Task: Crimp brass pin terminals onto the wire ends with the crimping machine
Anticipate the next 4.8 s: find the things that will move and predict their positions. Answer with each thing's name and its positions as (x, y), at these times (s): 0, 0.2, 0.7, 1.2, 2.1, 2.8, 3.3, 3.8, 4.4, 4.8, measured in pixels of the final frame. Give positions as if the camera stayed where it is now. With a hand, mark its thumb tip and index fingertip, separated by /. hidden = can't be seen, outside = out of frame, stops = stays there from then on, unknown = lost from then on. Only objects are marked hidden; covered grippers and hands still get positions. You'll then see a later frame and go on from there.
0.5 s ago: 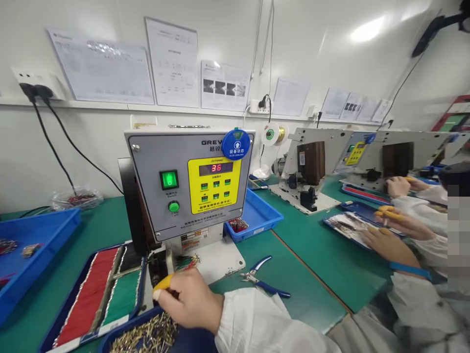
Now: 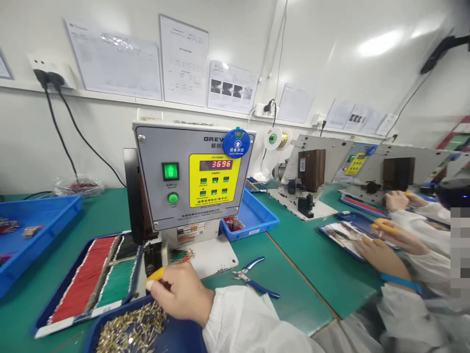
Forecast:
brass pin terminal: hidden hidden hidden hidden hidden hidden hidden hidden (131, 309) (149, 263)
right hand: (150, 285)/(165, 294) (150, 284)/(163, 299) (145, 304)/(158, 313) (158, 328)/(158, 327) (156, 319)/(152, 326) (157, 317)/(154, 324) (152, 323)/(152, 324) (153, 318)/(156, 321) (142, 299)/(133, 306) (148, 260)/(153, 258)

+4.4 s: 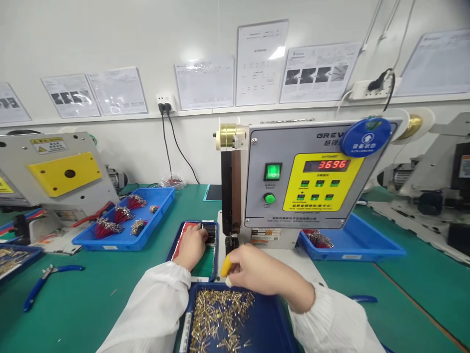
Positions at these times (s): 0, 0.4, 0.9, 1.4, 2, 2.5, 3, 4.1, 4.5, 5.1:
brass pin terminal: (226, 285) (236, 251) (236, 240) stops
left hand: (205, 235)/(207, 239) (204, 234)/(206, 239) (215, 232)/(220, 233) (213, 236)/(223, 235) (214, 237)/(224, 236) (215, 236)/(224, 235) (218, 236)/(224, 236) stops
right hand: (234, 281)/(227, 284) (237, 249)/(239, 248) (237, 237)/(239, 243) stops

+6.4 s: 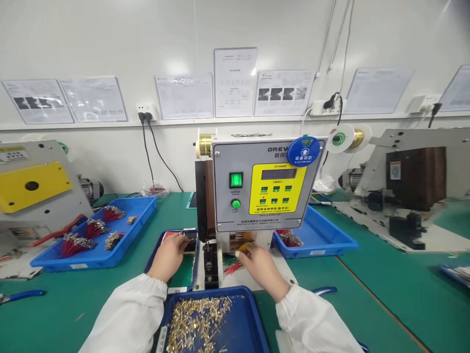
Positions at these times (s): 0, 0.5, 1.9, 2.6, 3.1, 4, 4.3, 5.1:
brass pin terminal: hidden hidden hidden (211, 259) (210, 247) (210, 243) stops
left hand: (184, 241)/(188, 244) (182, 254)/(187, 259) (185, 242)/(186, 248) (191, 242)/(195, 245) (194, 244)/(200, 244) stops
right hand: (241, 252)/(242, 256) (240, 251)/(240, 256) (219, 302)/(218, 306) (211, 256)/(213, 253) (211, 244)/(214, 248) stops

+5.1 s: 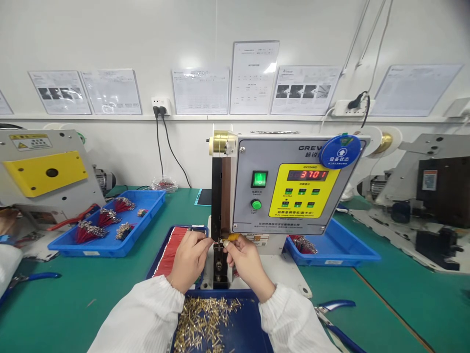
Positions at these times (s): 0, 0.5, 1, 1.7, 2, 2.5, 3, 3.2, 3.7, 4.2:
short colored wires: (214, 241) (213, 241) (213, 241) (248, 249) (245, 259) hidden hidden hidden hidden hidden
brass pin terminal: hidden hidden hidden hidden hidden hidden hidden (208, 306) (229, 259) (222, 246)
left hand: (207, 243)/(213, 242) (208, 243)/(211, 244) (208, 243)/(211, 245) (208, 241)/(210, 241) (209, 242)/(210, 241) (194, 248)/(196, 254) (192, 248)/(194, 254) (193, 241)/(196, 243) (194, 238)/(196, 244) (205, 241)/(209, 241)
right hand: (224, 240)/(229, 246) (225, 240)/(228, 248) (225, 241)/(228, 248) (254, 242)/(251, 244) (259, 254)/(253, 253) (216, 329)/(217, 311) (213, 310)/(216, 310) (212, 300)/(216, 299) (230, 256)/(230, 255) (224, 244)/(227, 248)

